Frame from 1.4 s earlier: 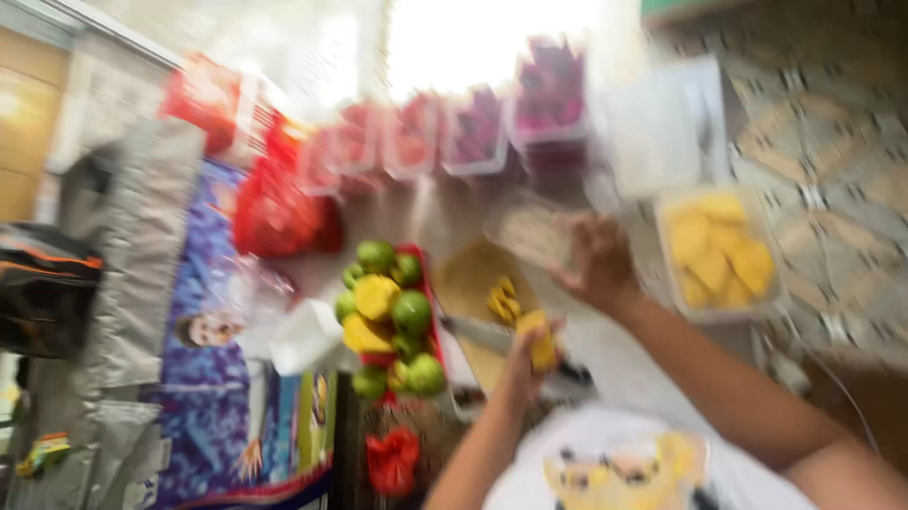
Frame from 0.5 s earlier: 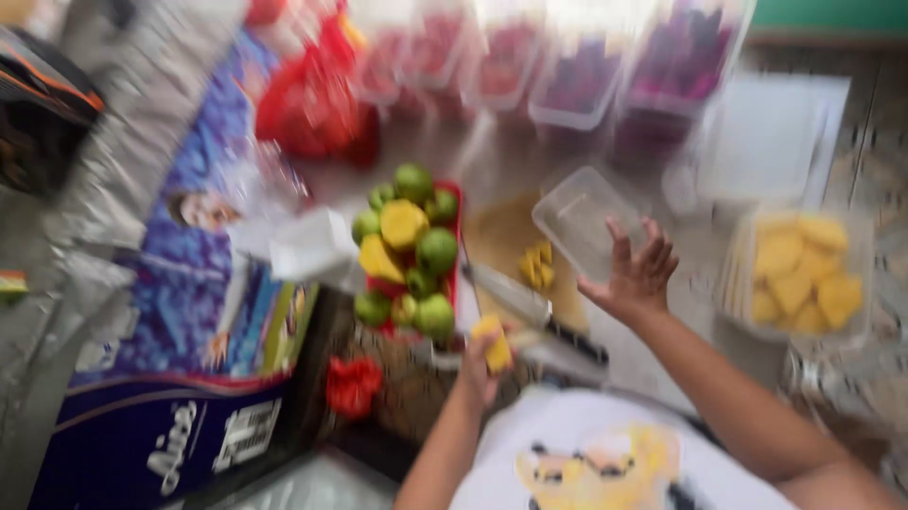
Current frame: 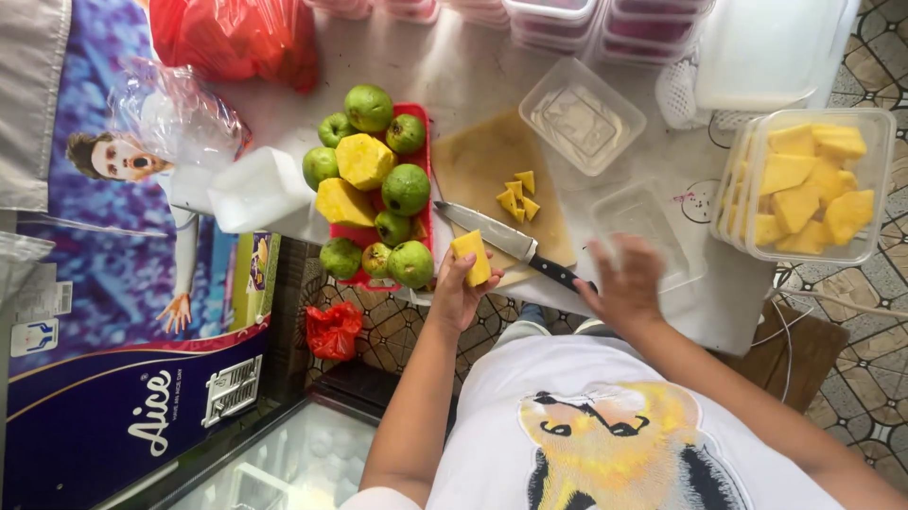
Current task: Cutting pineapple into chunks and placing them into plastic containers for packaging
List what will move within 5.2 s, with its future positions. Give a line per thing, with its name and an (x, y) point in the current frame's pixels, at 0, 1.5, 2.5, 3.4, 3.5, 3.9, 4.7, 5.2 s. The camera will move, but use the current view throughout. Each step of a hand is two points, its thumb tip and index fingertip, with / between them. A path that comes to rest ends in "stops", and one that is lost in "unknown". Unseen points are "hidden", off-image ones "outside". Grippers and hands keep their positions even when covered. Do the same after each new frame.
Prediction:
black-handled kitchen knife: (516, 246) (713, 330) (681, 295) (685, 310) (681, 305) (676, 292) (696, 306) (696, 309)
small pineapple slice: (471, 258) (628, 251) (630, 257) (629, 251) (628, 249) (641, 249) stops
left hand: (473, 254)/(473, 246) (641, 278)/(625, 258) (650, 288)/(632, 273) (641, 283)/(627, 260) (640, 280)/(626, 260) (653, 278)/(639, 266) (654, 287)/(638, 267) (667, 291)/(656, 262)
right hand: (579, 281)/(592, 243) (751, 389)/(762, 366) (711, 344)/(721, 335) (724, 365)/(742, 353) (722, 359)/(730, 341) (706, 347)/(716, 334) (734, 365)/(747, 341) (731, 356)/(740, 339)

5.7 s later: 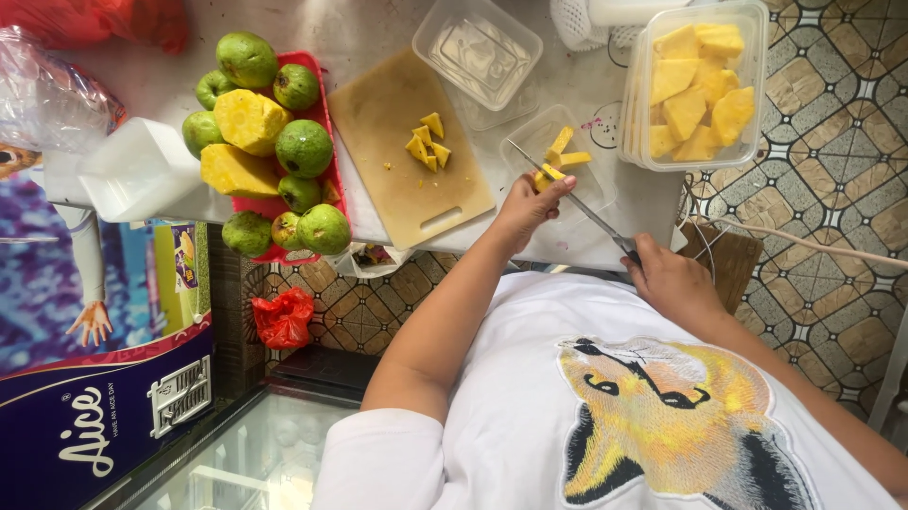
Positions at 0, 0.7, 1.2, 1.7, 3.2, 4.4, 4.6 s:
black-handled kitchen knife: (585, 210) (576, 214) (589, 185) (564, 181) (467, 195) (413, 200) (416, 196)
small pineapple slice: (548, 177) (548, 201) (520, 155) stops
large peeled pineapple section: (238, 171) (238, 171) (238, 171) (235, 170) (274, 211) (388, 164) (391, 165)
left hand: (575, 179)/(560, 174) (569, 197)/(557, 195) (543, 182)/(516, 159) (236, 165)/(190, 174) (260, 215)/(248, 185) (393, 201)/(353, 128) (396, 200)/(360, 131)
right hand: (629, 263)/(637, 249) (616, 259)/(622, 242) (626, 245)/(637, 232) (589, 247)/(603, 235) (497, 238)/(516, 231) (448, 246)/(472, 244) (449, 231)/(469, 230)

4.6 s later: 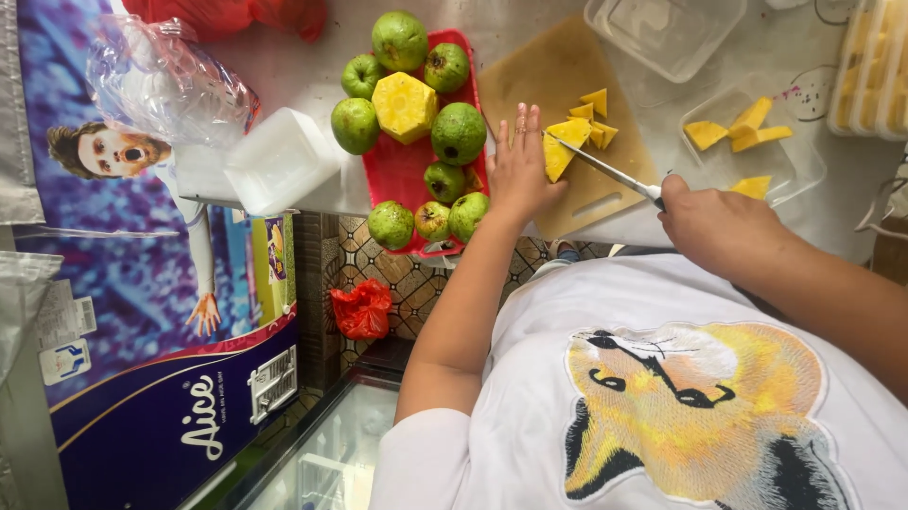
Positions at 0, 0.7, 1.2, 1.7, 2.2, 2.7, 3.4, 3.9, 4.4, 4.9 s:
black-handled kitchen knife: (619, 176) (596, 176) (605, 182) (602, 170) (614, 159) (610, 189) (627, 159) (644, 177) (652, 202) (640, 203)
large peeled pineapple section: (563, 144) (573, 134) (566, 119) (538, 113) (534, 77) stops
long pineapple wedge: hidden hidden hidden (535, 157) (541, 169) (541, 173) (549, 182) (583, 186) (579, 161) (580, 165)
left hand: (563, 183)/(533, 107) (590, 149)/(567, 95) (574, 138)/(551, 117) (543, 124)/(509, 99) (547, 172)/(516, 156) (545, 177)/(516, 167) (553, 207)/(524, 187) (550, 203)/(560, 182) (549, 169)/(560, 150) (553, 180)/(558, 158)
right hand: (665, 215)/(687, 213) (635, 207)/(643, 204) (643, 218)/(656, 212) (647, 209)/(659, 202) (653, 198)/(677, 193) (655, 240)/(674, 230) (670, 213)/(692, 206) (680, 225)/(703, 224) (690, 254)/(711, 251) (682, 256)/(708, 253)

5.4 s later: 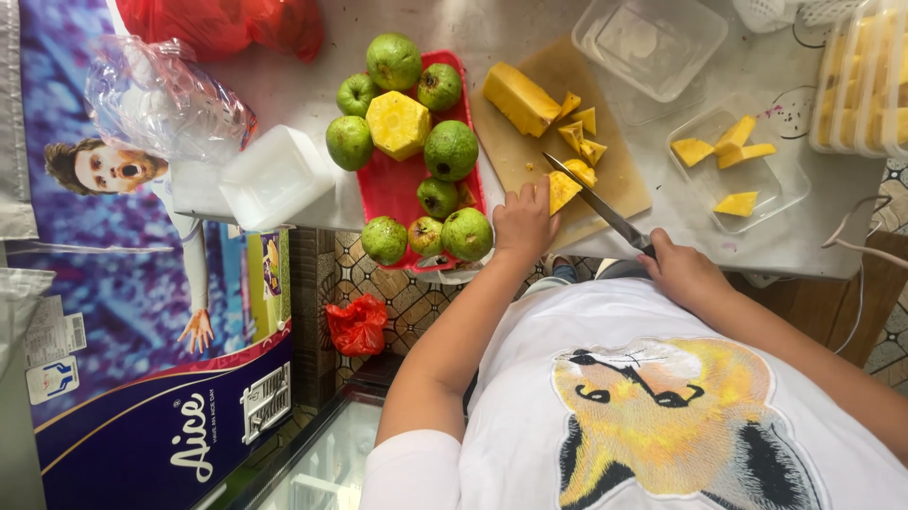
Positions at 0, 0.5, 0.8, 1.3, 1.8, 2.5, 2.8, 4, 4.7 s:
black-handled kitchen knife: (610, 215) (651, 242) (670, 254) (739, 288) (678, 248) (618, 228) (605, 218) (680, 270) (607, 232)
long pineapple wedge: (560, 191) (572, 190) (581, 190) (581, 190) (581, 190) (553, 193) (553, 193) hidden (544, 197)
pineapple chunk: (580, 171) (601, 178) (633, 179) (694, 180) (717, 182) stops
left hand: (559, 214)/(544, 177) (587, 170)/(599, 167) (592, 173)/(597, 180) (682, 187)/(686, 171) (586, 147)/(583, 133) (557, 211)/(531, 189) (558, 211)/(535, 188) (645, 117)/(639, 102) (547, 214)/(527, 199)
right hand: (643, 257)/(659, 256) (691, 287)/(715, 285) (713, 320)/(733, 309) (750, 355)/(772, 345) (713, 307)/(725, 296) (657, 278)/(681, 274) (644, 262)/(659, 261) (722, 330)/(734, 320) (649, 280)/(671, 282)

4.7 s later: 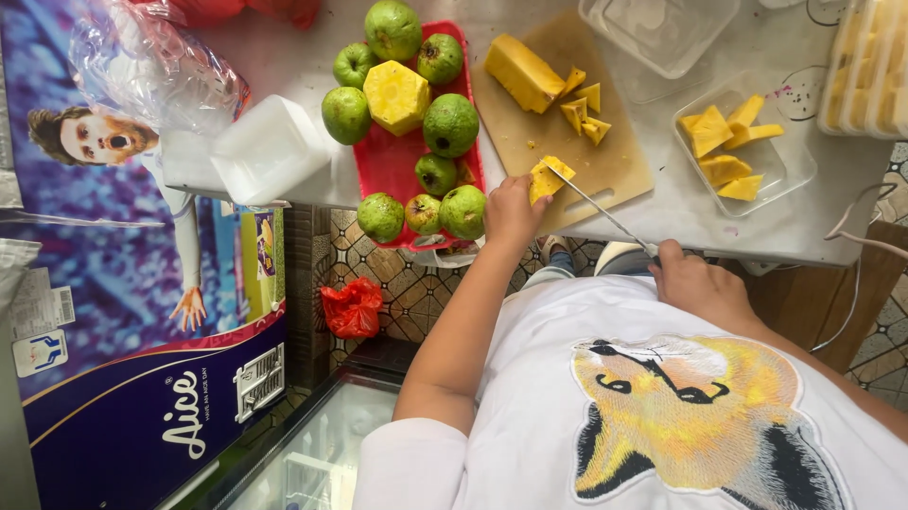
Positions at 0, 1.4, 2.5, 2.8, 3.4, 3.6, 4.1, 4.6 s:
black-handled kitchen knife: (610, 217) (714, 295) (771, 240) (765, 261) (773, 261) (774, 259) (789, 257) (804, 247)
left hand: (549, 197)/(529, 182) (779, 140)/(784, 111) (744, 112)/(738, 110) (755, 154)/(745, 126) (735, 152)/(734, 141) (732, 140)/(727, 142) (746, 122)/(772, 99) (700, 116)/(718, 113)
right hand: (650, 266)/(673, 268) (735, 359)/(752, 344) (776, 294)/(773, 300) (775, 314)/(779, 316) (783, 312)/(794, 307) (785, 309)/(783, 310) (797, 313)/(796, 311) (806, 309)/(809, 306)

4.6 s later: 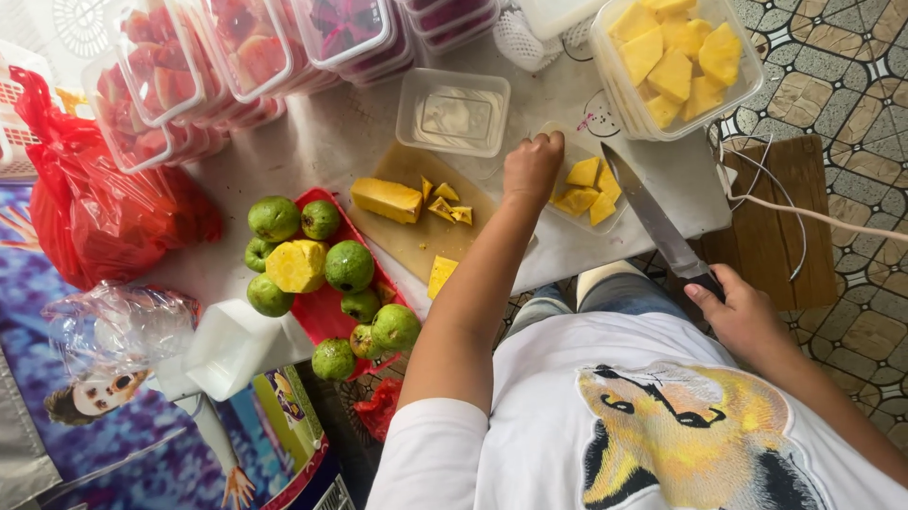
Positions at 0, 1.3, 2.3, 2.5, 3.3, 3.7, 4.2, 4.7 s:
black-handled kitchen knife: (665, 234) (486, 292) (609, 288) (650, 294) (507, 295) (489, 304) (484, 294) (493, 285)
left hand: (538, 159)/(548, 152) (460, 276)/(435, 267) (528, 198)/(518, 196) (578, 170)/(577, 171) (461, 298)/(429, 288) (461, 285)/(437, 287) (459, 292)/(435, 291) (458, 263)/(457, 254)
right hand: (691, 289)/(700, 280) (546, 307)/(564, 294) (654, 323)/(661, 302) (688, 337)/(698, 313) (568, 311)/(584, 292) (556, 315)/(573, 298) (545, 304)/(555, 292) (542, 290)/(549, 278)

